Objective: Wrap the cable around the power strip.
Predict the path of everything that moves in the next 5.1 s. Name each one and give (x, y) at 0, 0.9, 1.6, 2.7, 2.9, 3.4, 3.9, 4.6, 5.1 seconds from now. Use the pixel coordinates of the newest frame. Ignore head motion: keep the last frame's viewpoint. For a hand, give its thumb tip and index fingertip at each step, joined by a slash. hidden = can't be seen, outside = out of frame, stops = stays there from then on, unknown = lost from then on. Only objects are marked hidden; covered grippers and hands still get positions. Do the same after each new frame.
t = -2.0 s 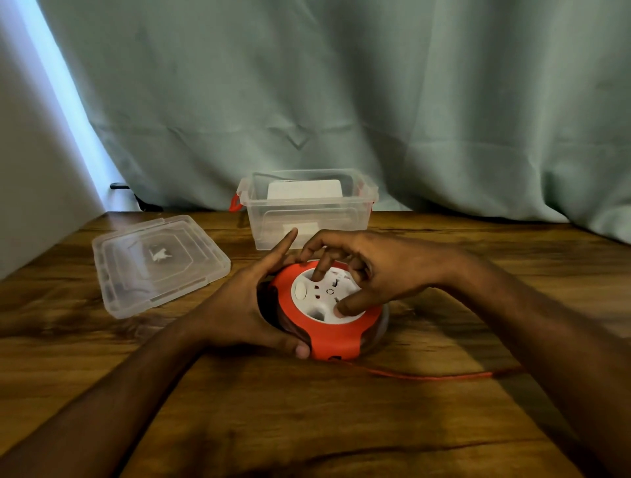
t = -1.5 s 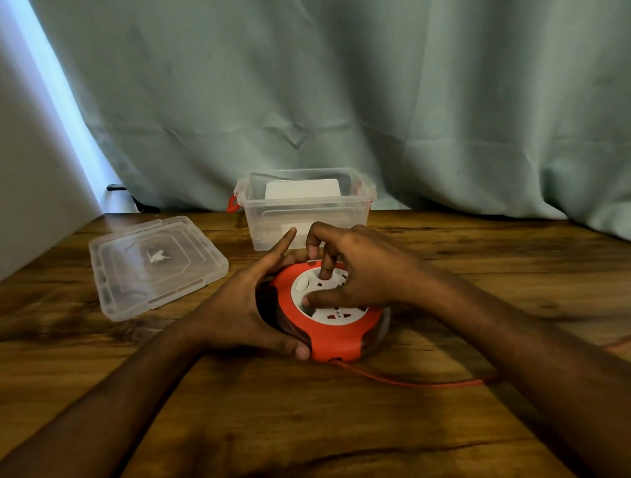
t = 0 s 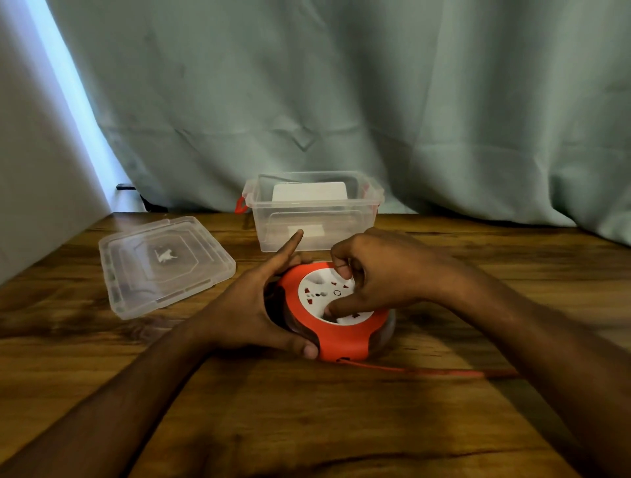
right hand: (324, 312)/(348, 279) (356, 302)/(333, 260) (321, 307)/(354, 293) (347, 307)/(313, 243) (336, 312)/(325, 267) (336, 291)/(312, 245) (359, 299)/(306, 212) (334, 307)/(342, 282) (316, 295)/(357, 303)

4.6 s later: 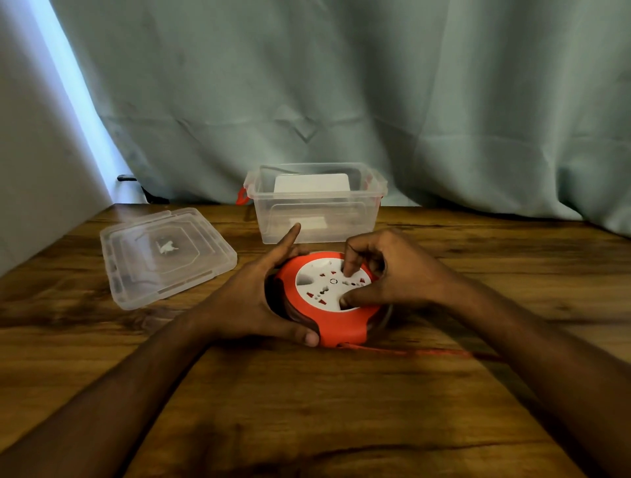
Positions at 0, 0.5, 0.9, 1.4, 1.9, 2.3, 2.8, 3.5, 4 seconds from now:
orange and white extension cord reel: (330, 296) (331, 295) (339, 303) (342, 306) (335, 303) (335, 302) (337, 303) (337, 304) (334, 298)
left hand: (316, 339)/(300, 220) (316, 339)/(302, 220) (314, 345)/(307, 215) (317, 352)/(320, 228) (313, 361)/(322, 234) (317, 356)/(323, 238) (316, 354)/(323, 239) (317, 357)/(323, 236) (319, 350)/(318, 229)
right hand: (336, 299)/(344, 274) (318, 287)/(359, 295) (359, 295)/(329, 247) (363, 306)/(340, 249) (346, 311)/(347, 262) (326, 302)/(376, 291) (347, 286)/(343, 268) (350, 305)/(363, 273) (319, 297)/(359, 281)

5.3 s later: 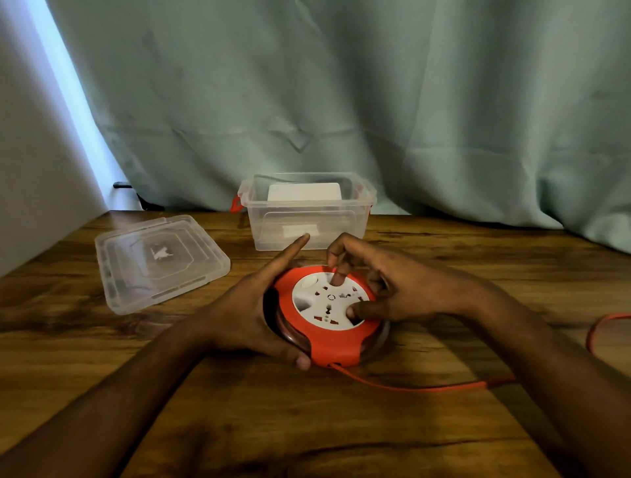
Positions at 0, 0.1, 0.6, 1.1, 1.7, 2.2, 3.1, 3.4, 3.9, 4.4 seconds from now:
right hand: (348, 311)/(330, 264) (341, 319)/(329, 267) (310, 307)/(354, 293) (348, 305)/(312, 238) (330, 318)/(322, 246) (309, 308)/(368, 300) (352, 310)/(333, 248) (330, 318)/(339, 272) (309, 302)/(359, 307) (353, 302)/(329, 264)

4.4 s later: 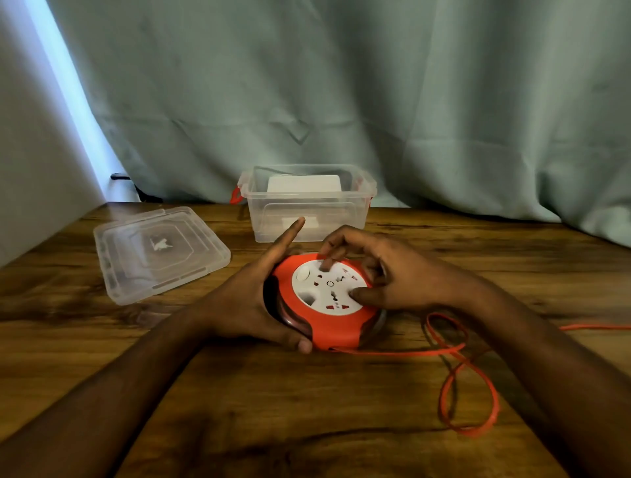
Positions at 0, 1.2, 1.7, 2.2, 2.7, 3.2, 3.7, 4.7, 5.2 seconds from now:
orange and white extension cord reel: (326, 299) (329, 303) (328, 300) (330, 303) (329, 303) (290, 263) (302, 279) (329, 307) (329, 306)
left hand: (304, 344)/(300, 219) (305, 349)/(304, 220) (306, 346)/(303, 219) (305, 348)/(303, 220) (307, 345)/(305, 220) (284, 301)/(264, 213) (291, 317)/(286, 234) (300, 354)/(312, 250) (303, 350)/(313, 250)
right hand: (354, 292)/(330, 254) (311, 296)/(361, 297) (350, 299)/(321, 256) (329, 309)/(346, 274) (309, 284)/(350, 297) (342, 245)/(332, 278) (341, 258)/(364, 270) (329, 318)/(347, 278) (303, 295)/(349, 295)

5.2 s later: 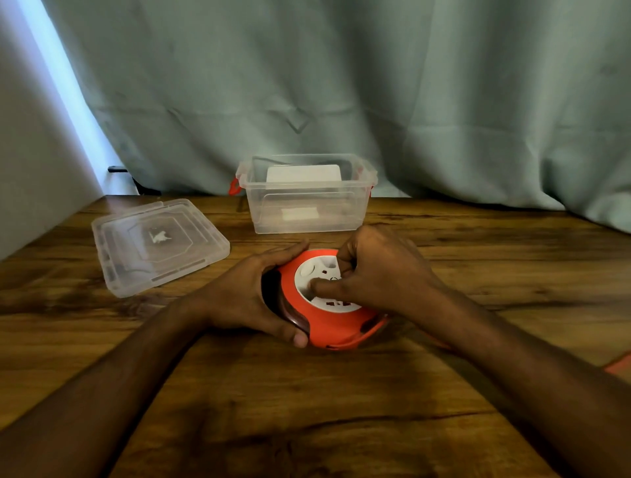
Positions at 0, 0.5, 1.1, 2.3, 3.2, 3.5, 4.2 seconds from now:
right hand: (303, 285)/(350, 285) (355, 295)/(328, 236) (320, 296)/(353, 273) (350, 305)/(333, 232) (354, 294)/(317, 227) (353, 298)/(321, 222) (307, 290)/(365, 290)

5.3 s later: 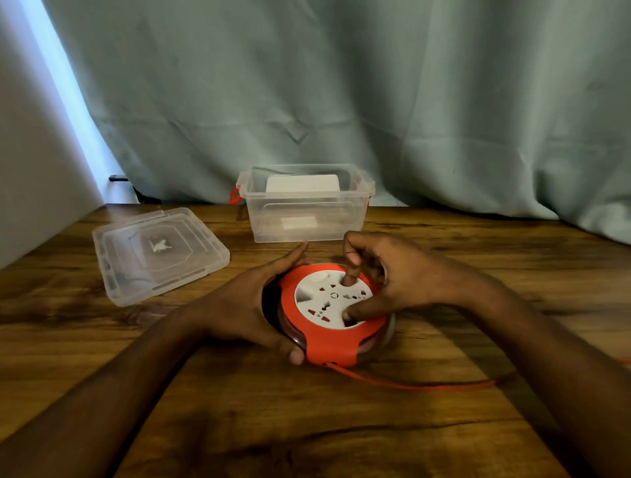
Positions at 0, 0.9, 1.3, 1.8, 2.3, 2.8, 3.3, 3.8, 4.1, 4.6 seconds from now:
right hand: (344, 317)/(356, 272) (332, 291)/(339, 278) (351, 309)/(325, 256) (322, 318)/(354, 295) (322, 293)/(329, 262) (356, 313)/(323, 253) (325, 319)/(356, 298) (315, 313)/(353, 308) (355, 304)/(325, 270) (362, 313)/(330, 255)

